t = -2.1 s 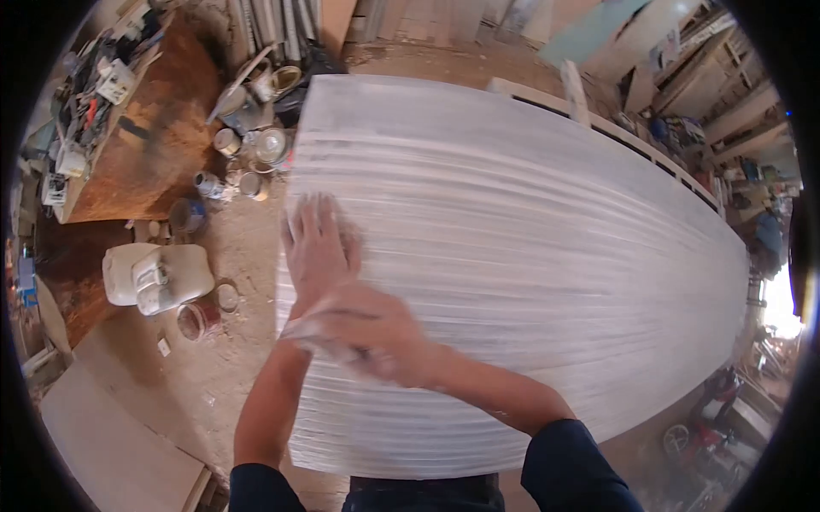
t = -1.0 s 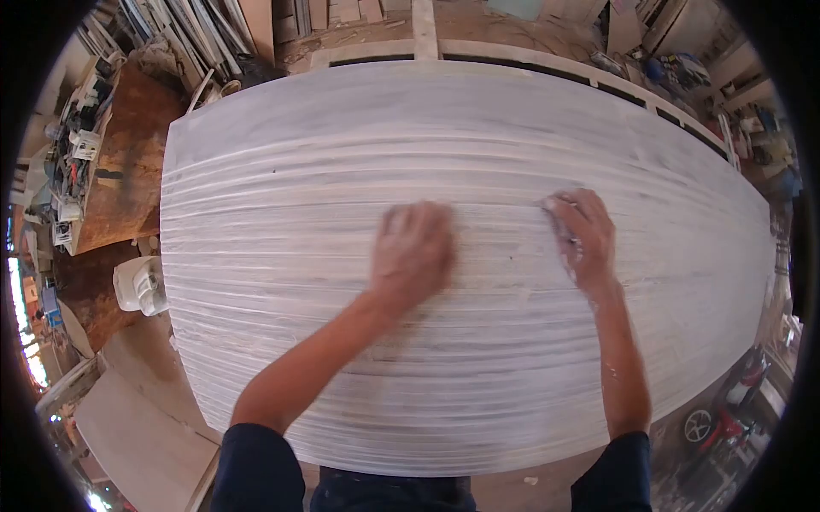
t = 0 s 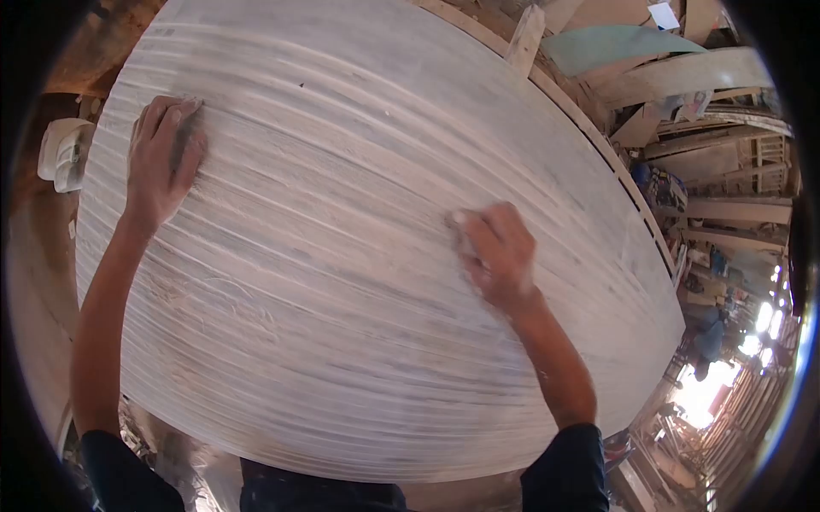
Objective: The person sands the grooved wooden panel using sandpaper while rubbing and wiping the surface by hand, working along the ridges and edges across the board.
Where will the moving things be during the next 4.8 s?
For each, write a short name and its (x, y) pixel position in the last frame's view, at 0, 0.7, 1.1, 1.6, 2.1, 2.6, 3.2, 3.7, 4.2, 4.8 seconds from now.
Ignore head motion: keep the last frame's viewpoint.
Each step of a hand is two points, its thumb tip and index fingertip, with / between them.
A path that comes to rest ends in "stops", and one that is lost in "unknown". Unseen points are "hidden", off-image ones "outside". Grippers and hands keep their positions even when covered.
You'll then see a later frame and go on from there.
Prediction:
folded piece of sandpaper: (459, 230) (461, 231) (488, 242) (464, 237) (342, 154) (578, 302) (432, 216) (58, 296) (219, 508) (129, 471)
left hand: (189, 133)/(191, 103) (196, 131)/(194, 100) (198, 131)/(196, 100) (199, 135)/(197, 102) (216, 147)/(218, 114) (526, 302)/(532, 269) (130, 121)/(136, 94) (108, 119)/(120, 104) (114, 140)/(121, 114) (103, 404)/(119, 390)
right hand: (471, 236)/(465, 221) (473, 240)/(468, 224) (491, 252)/(485, 233) (474, 240)/(472, 226) (354, 177)/(356, 175) (575, 315)/(585, 292) (425, 228)/(423, 201) (53, 290)/(50, 272) (206, 497)/(217, 505) (124, 469)/(134, 466)

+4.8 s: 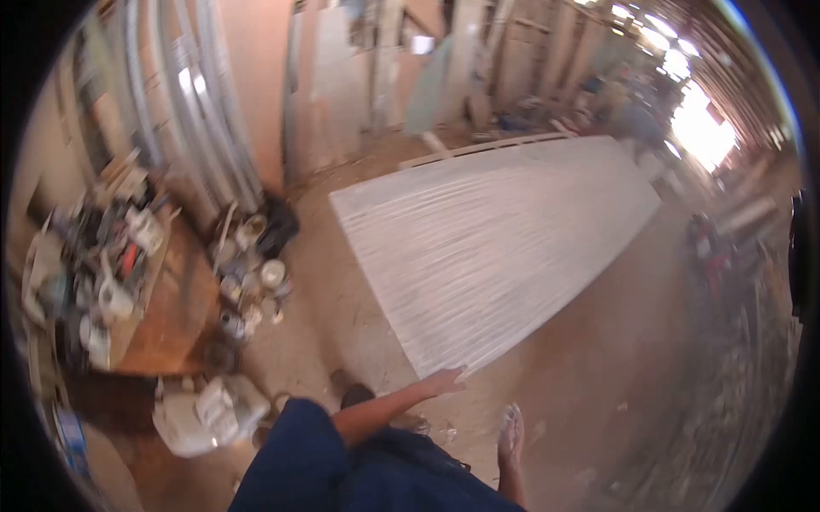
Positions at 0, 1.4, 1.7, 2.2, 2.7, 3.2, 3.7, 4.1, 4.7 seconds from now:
folded piece of sandpaper: (510, 417) (293, 171) (368, 198) (363, 224) (495, 193) (363, 228) (415, 219) (431, 210) (411, 215)
left hand: (460, 387)/(461, 366) (286, 165)/(298, 171) (342, 181)/(347, 188) (453, 182)/(462, 178) (472, 173)/(481, 166) stops
right hand: (507, 418)/(508, 406) (295, 168)/(291, 170) (366, 195)/(368, 199) (368, 225)/(367, 224) (502, 189)/(503, 192) (368, 231)/(373, 230) (415, 217)/(417, 219) (432, 207)/(431, 211) (416, 214)/(416, 216)

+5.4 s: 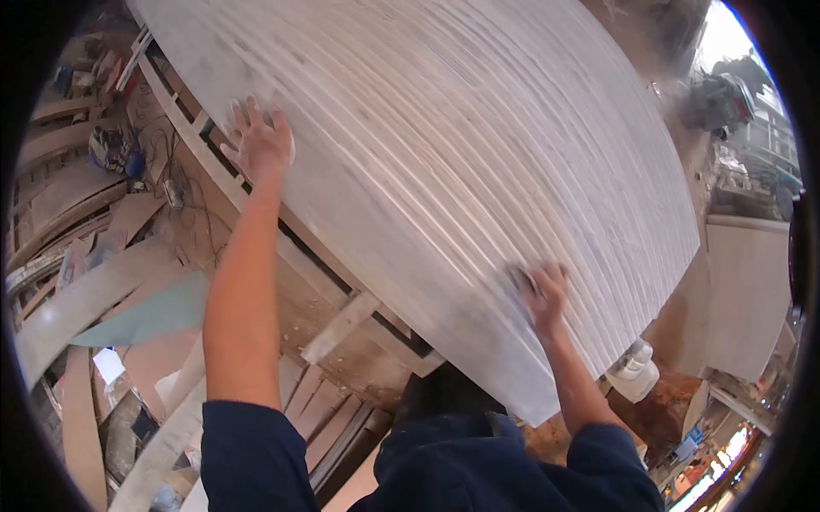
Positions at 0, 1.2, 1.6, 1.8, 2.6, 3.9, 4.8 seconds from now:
folded piece of sandpaper: (524, 280) (346, 81) (249, 15) outside (235, 5) outside outside
left hand: (276, 108)/(249, 97) (211, 53)/(202, 41) (202, 32)/(191, 23) (200, 32)/(190, 23) (200, 37)/(195, 27) outside outside
right hand: (514, 272)/(520, 275) (335, 78)/(344, 78) (246, 16)/(250, 13) outside (236, 8)/(236, 1) outside outside

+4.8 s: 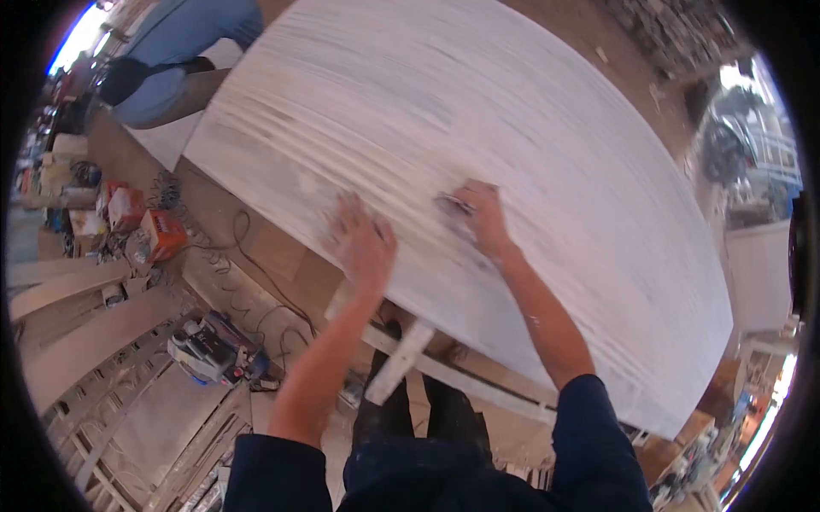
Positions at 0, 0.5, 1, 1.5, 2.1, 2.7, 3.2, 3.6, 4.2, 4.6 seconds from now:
folded piece of sandpaper: (456, 206) (231, 83) (244, 82) (285, 111) (371, 151) (402, 176) (233, 83) (518, 245) (578, 305) (569, 298)
left hand: (378, 219)/(351, 195) (389, 229)/(369, 196) (391, 248)/(382, 213) (217, 103)/(204, 95) (219, 102)/(209, 96) (219, 102)/(209, 96) (221, 100)/(213, 90) (260, 108)/(250, 94) (494, 256)/(475, 221) (428, 215)/(412, 183)
right hand: (448, 209)/(450, 205) (230, 85)/(236, 79) (241, 87)/(247, 78) (275, 108)/(283, 108) (352, 147)/(360, 146) (384, 165)/(390, 161) (237, 86)/(242, 84) (501, 239)/(506, 234) (572, 296)/(574, 299) (565, 291)/(568, 288)

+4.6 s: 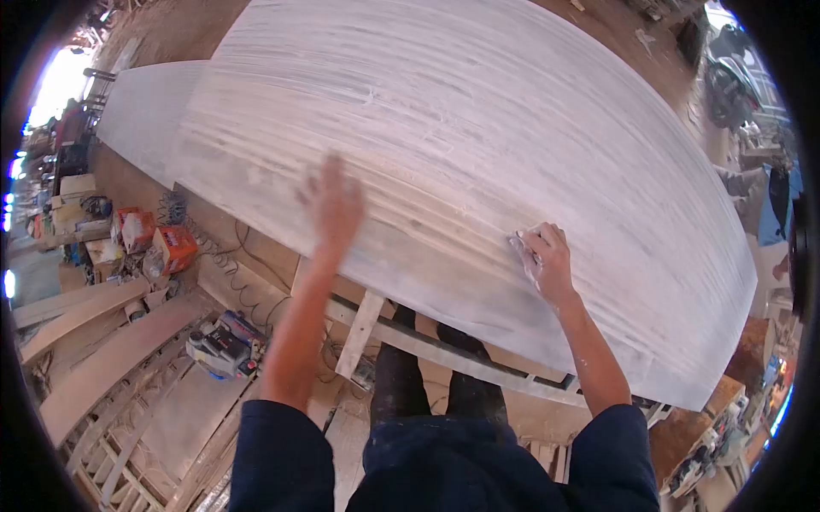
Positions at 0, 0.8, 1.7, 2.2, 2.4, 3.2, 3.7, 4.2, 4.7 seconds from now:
folded piece of sandpaper: (524, 250) (186, 106) (633, 314) (608, 296) (499, 231) (531, 243) (667, 340) (672, 340) (565, 266)
left hand: (355, 182)/(334, 155) (195, 141)/(188, 135) (559, 289)/(555, 255) (420, 218)/(421, 193) (368, 190)/(370, 170) (397, 200)/(402, 181) (617, 322)/(620, 306) (565, 288)/(571, 273) (525, 262)/(529, 243)
right hand: (519, 242)/(520, 238) (181, 106)/(185, 107) (630, 310)/(634, 311) (602, 294)/(607, 288) (488, 231)/(490, 225) (526, 247)/(527, 242) (664, 338)/(668, 334) (672, 340)/(675, 337) (571, 275)/(569, 271)

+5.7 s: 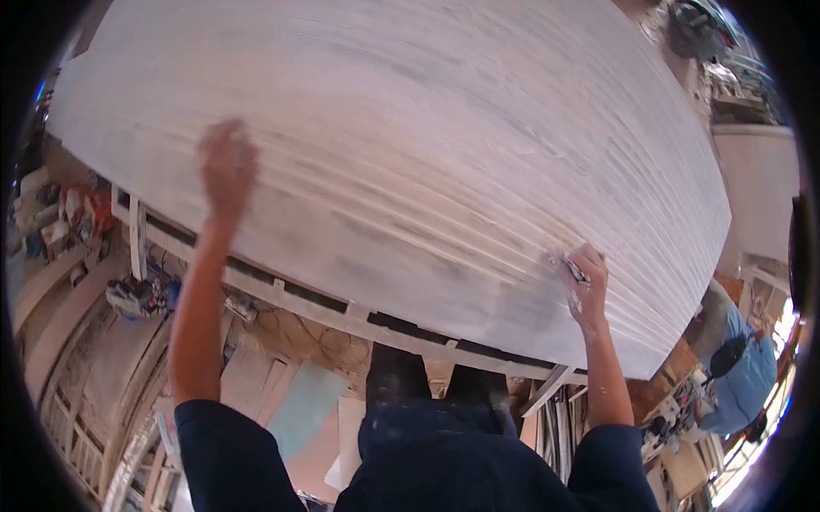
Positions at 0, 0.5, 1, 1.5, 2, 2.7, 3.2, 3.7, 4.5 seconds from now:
folded piece of sandpaper: (569, 268) (583, 271) (498, 227) (553, 255) (596, 287) (491, 223) (643, 324) (653, 325) (626, 307)
left hand: (249, 144)/(246, 125) (445, 241)/(455, 216) (325, 186)/(319, 158) (331, 187)/(318, 160) (326, 184)/(310, 155) (313, 181)/(293, 148) (546, 266)/(526, 242) (581, 299)/(584, 278) (484, 262)/(455, 230)
right hand: (554, 261)/(560, 260) (582, 272)/(585, 267) (512, 239)/(511, 234) (544, 258)/(546, 250) (584, 277)/(589, 278) (488, 222)/(480, 222) (643, 323)/(647, 319) (651, 324)/(654, 321) (620, 306)/(623, 298)

